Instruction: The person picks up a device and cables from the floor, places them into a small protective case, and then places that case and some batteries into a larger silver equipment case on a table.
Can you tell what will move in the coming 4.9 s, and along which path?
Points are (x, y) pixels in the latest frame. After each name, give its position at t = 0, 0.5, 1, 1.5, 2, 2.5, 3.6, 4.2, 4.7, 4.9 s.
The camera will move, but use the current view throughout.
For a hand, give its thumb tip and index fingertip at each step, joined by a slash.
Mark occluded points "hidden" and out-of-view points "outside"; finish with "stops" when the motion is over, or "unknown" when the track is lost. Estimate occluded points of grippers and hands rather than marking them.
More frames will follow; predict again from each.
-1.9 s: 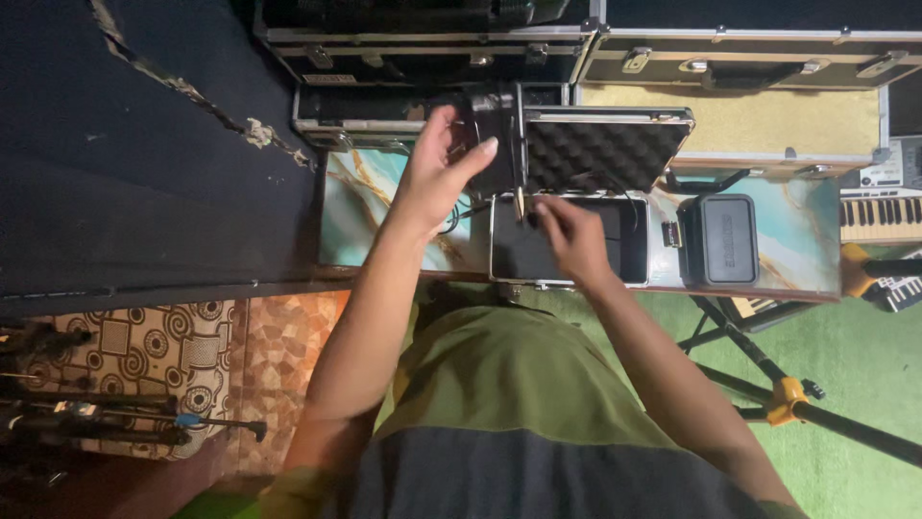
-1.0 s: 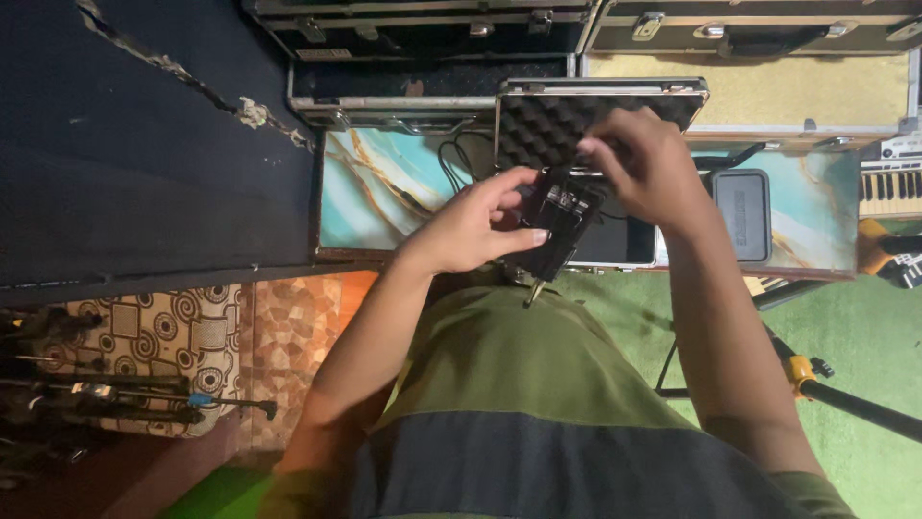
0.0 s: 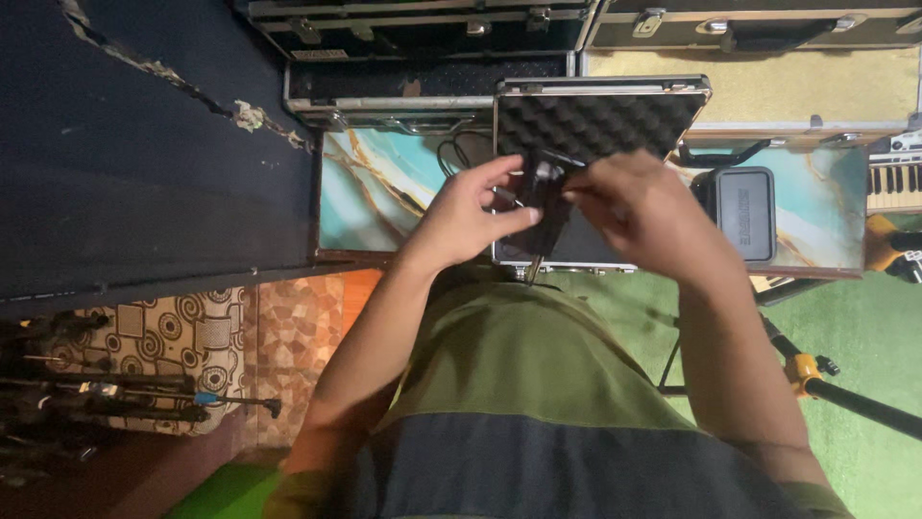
black bodypack transmitter with wrapped cable: (545, 206) (575, 231) (573, 171) (584, 183) (581, 185) (597, 204) (619, 203) (619, 213) (615, 214) (610, 210)
left hand: (532, 217)/(523, 161) (551, 246)/(573, 185) (562, 183)/(552, 138) (574, 195)/(557, 144) (564, 190)/(569, 112) (528, 199)/(520, 170) (548, 229)/(531, 237) (540, 212)/(531, 184) (552, 193)/(546, 188) (552, 193)/(547, 190)
right hand: (573, 205)/(577, 189) (610, 172)/(604, 170) (592, 168)/(571, 135) (592, 176)/(596, 150) (592, 189)/(591, 168) (613, 202)/(604, 189) (626, 201)/(636, 181) (626, 206)/(648, 177) (622, 207)/(631, 181) (618, 208)/(623, 180)

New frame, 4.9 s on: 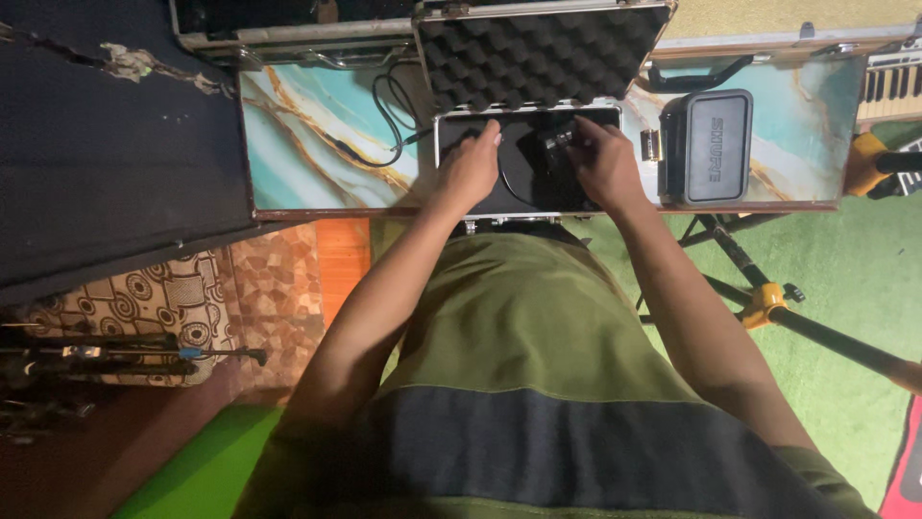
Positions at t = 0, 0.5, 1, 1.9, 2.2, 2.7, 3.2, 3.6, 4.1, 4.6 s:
black bodypack transmitter with wrapped cable: (563, 156) (550, 160) (548, 159) (555, 156) (549, 152) (544, 154) (542, 151) (541, 154) (547, 145) (570, 157)
left hand: (497, 138)/(494, 134) (504, 138)/(501, 138) (506, 148)/(496, 143) (512, 147)/(516, 140) (507, 150)/(517, 129) (509, 167)/(511, 144) (509, 189)/(502, 171) (505, 178)/(500, 168) (521, 165)/(516, 141) (645, 141)/(658, 93)
right hand: (571, 153)/(576, 120) (559, 166)/(588, 131) (559, 191)/(582, 137) (568, 193)/(590, 144) (548, 184)/(572, 119) (551, 186)/(563, 118) (550, 186)/(556, 118) (551, 185)/(551, 118) (551, 175)/(568, 110) (636, 162)/(676, 110)

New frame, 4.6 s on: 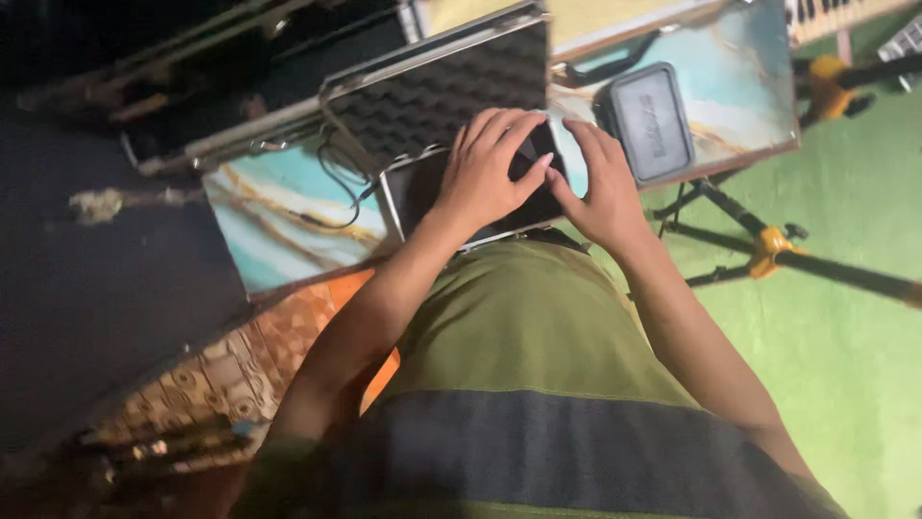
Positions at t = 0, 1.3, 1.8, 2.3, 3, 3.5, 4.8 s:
black bodypack transmitter with wrapped cable: (530, 153) (530, 153) (530, 153) (530, 153) (530, 153) (530, 153) (517, 178)
black Shure wireless receiver: (648, 124) (652, 136) (646, 115) (455, 180) (449, 205) stops
left hand: (544, 161)/(540, 117) (641, 120)/(641, 79) (600, 111)/(591, 47) (412, 201)/(379, 151) (404, 214)/(395, 184) (421, 215)/(396, 180) (482, 225)/(439, 160)
right hand: (549, 177)/(569, 122) (670, 171)/(694, 163) (705, 136)/(728, 107) (506, 168)/(514, 133) (491, 194)/(503, 165) (481, 215)/(504, 173) (505, 211)/(541, 184)

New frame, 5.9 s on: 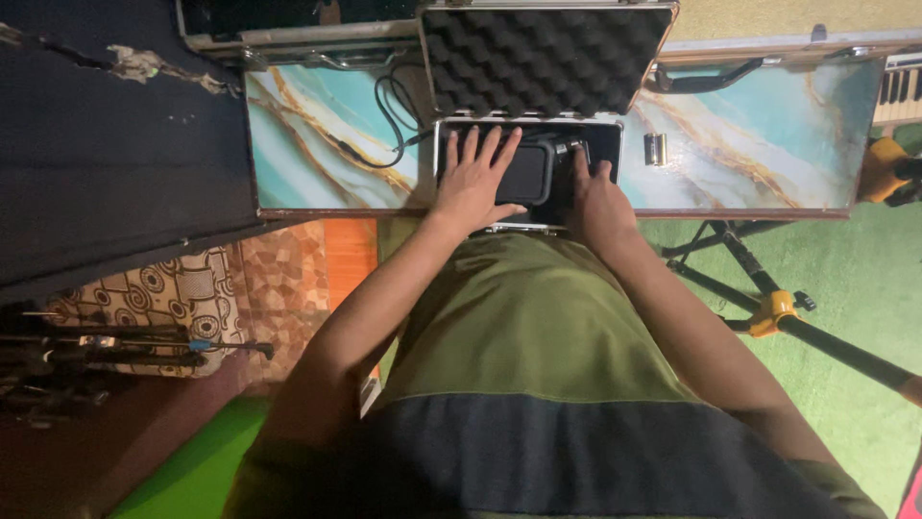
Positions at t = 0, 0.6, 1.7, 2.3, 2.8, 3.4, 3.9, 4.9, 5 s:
black bodypack transmitter with wrapped cable: (571, 170) (563, 165) (567, 192) (571, 173) stops
left hand: (521, 213)/(515, 129) (482, 180)/(473, 137) (487, 192)/(473, 142) (493, 190)/(489, 136) (493, 203)/(499, 137) (491, 199)/(499, 139) (491, 200)/(500, 145) (484, 200)/(494, 149) (484, 201)/(493, 151)
right hand: (568, 214)/(588, 146) (532, 204)/(544, 135) (544, 134)/(550, 129) (550, 175)/(548, 166) (527, 224)/(537, 204) (525, 219)/(528, 218) (499, 240)/(511, 215) (493, 232)/(497, 210) (495, 235)/(497, 215)

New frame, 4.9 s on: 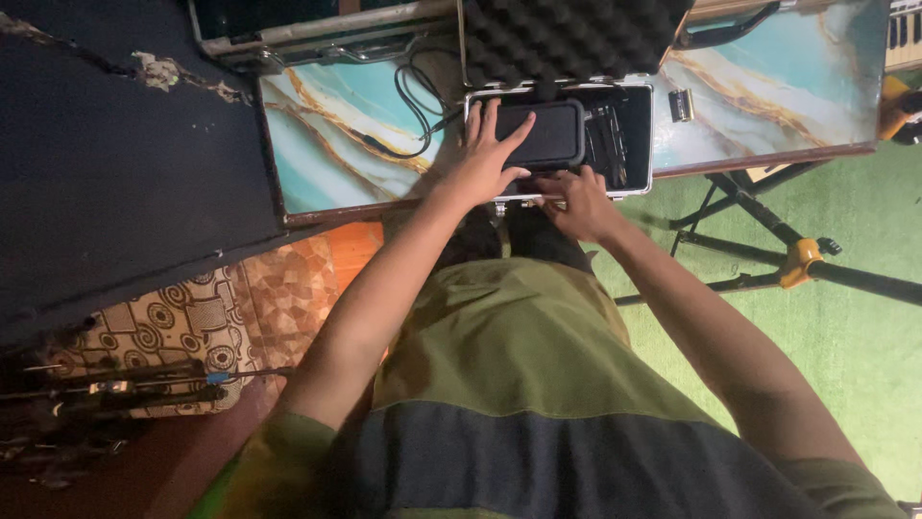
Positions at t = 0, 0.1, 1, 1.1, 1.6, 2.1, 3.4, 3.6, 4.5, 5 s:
left hand: (525, 173)/(535, 117) (526, 174)/(535, 119) (523, 176)/(531, 136) (521, 174)/(531, 134) (520, 177)/(533, 137) (515, 167)/(533, 138) (509, 185)/(528, 132) (523, 183)/(529, 131) (539, 191)/(536, 130) (544, 188)/(536, 127)
right hand: (539, 202)/(539, 181) (541, 206)/(539, 187) (534, 209)/(526, 191) (527, 210)/(524, 187) (536, 206)/(530, 197) (553, 204)/(534, 195) (566, 217)/(557, 191) (562, 202)/(557, 192) (600, 178)/(606, 159) (590, 164)/(617, 110)

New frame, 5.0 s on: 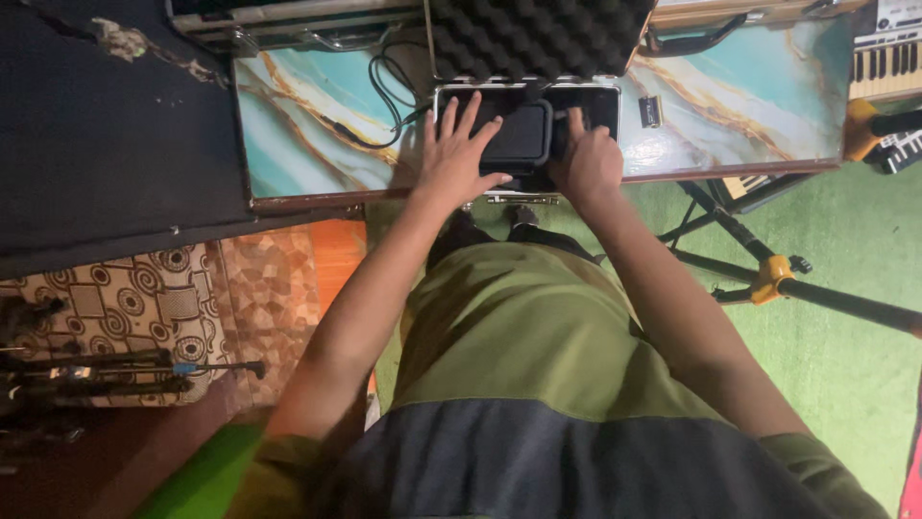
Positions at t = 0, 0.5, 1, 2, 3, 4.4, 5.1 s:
right hand: (555, 161)/(582, 108) (555, 154)/(594, 133) (589, 162)/(596, 139) (617, 162)/(610, 144) (579, 172)/(569, 122) (574, 181)/(565, 94) (574, 173)/(587, 96)

